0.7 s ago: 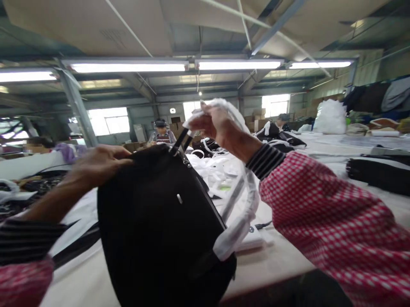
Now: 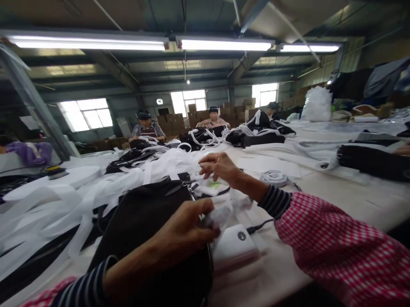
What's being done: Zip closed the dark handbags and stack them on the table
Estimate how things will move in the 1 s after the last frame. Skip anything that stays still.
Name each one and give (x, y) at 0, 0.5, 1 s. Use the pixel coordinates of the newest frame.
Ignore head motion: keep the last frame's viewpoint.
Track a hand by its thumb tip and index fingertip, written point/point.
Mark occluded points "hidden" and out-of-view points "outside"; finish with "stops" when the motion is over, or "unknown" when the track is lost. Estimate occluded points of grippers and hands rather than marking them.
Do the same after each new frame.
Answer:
black handbag with white-wrapped handles: (154, 239) (151, 243) (157, 246)
left hand: (224, 228)/(215, 223) (100, 197)/(87, 170) (176, 195)/(188, 192)
right hand: (200, 165)/(200, 165) (202, 201)/(200, 198) (198, 198)/(203, 202)

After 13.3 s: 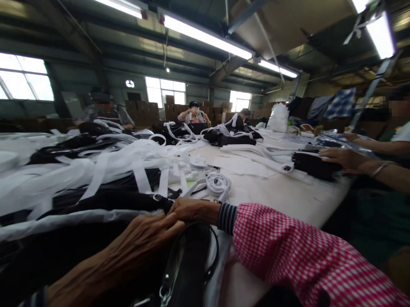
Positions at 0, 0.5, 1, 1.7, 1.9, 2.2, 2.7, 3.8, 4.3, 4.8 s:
black handbag with white-wrapped handles: (122, 256) (109, 274) (100, 289) (98, 302) (98, 300) (103, 302) outside (111, 291) (104, 282) (99, 278)
right hand: (172, 222)/(174, 224) (167, 228)/(166, 227) (163, 228)/(164, 233) (170, 232)/(163, 243) (173, 234)/(163, 241) (169, 246)/(167, 244) (174, 245)/(170, 247) (167, 266)/(176, 261) (191, 193)/(192, 197) (222, 201)/(209, 180)

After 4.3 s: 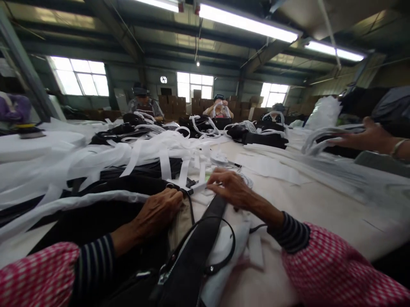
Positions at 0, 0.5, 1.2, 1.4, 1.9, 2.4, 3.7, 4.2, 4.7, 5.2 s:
black handbag with white-wrapped handles: (131, 247) (128, 243) (130, 234) (128, 236) (127, 233) (132, 231) (132, 239) (133, 238) (134, 242) (135, 243)
coiled white-wrapped strap with metal clasp: (243, 180) (243, 180) (243, 180) (243, 180) (243, 180) (243, 180) (240, 199) (233, 186) stops
right hand: (209, 187)/(209, 190) (240, 200)/(228, 177) (231, 174)/(232, 175) (254, 182)/(255, 185) (225, 177)/(222, 179) (226, 181)/(222, 182) (257, 219)/(253, 222) (245, 202)/(235, 195) (253, 218)/(239, 205) (247, 208)/(239, 205)

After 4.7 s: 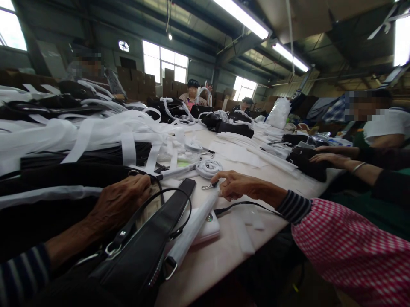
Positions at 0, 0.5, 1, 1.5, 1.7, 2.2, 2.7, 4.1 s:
black handbag with white-wrapped handles: (90, 237) (91, 239) (76, 248) (85, 253) (100, 253) (107, 249) (105, 249) (69, 242)
coiled white-wrapped strap with metal clasp: (209, 169) (207, 169) (194, 173) hidden hidden hidden hidden hidden
left hand: (146, 188)/(145, 194) (147, 187)/(145, 194) (140, 176)/(138, 182) (135, 178)/(135, 184) (134, 178)/(136, 183) (133, 179)/(136, 185) (130, 190)/(142, 187) (143, 170)/(137, 178)
right hand: (224, 196)/(212, 186) (219, 188)/(212, 187) (186, 180)/(188, 183) (155, 188)/(161, 190) (153, 187)/(158, 187) (151, 188)/(155, 186) (149, 189)/(153, 190) (145, 188)/(139, 177)

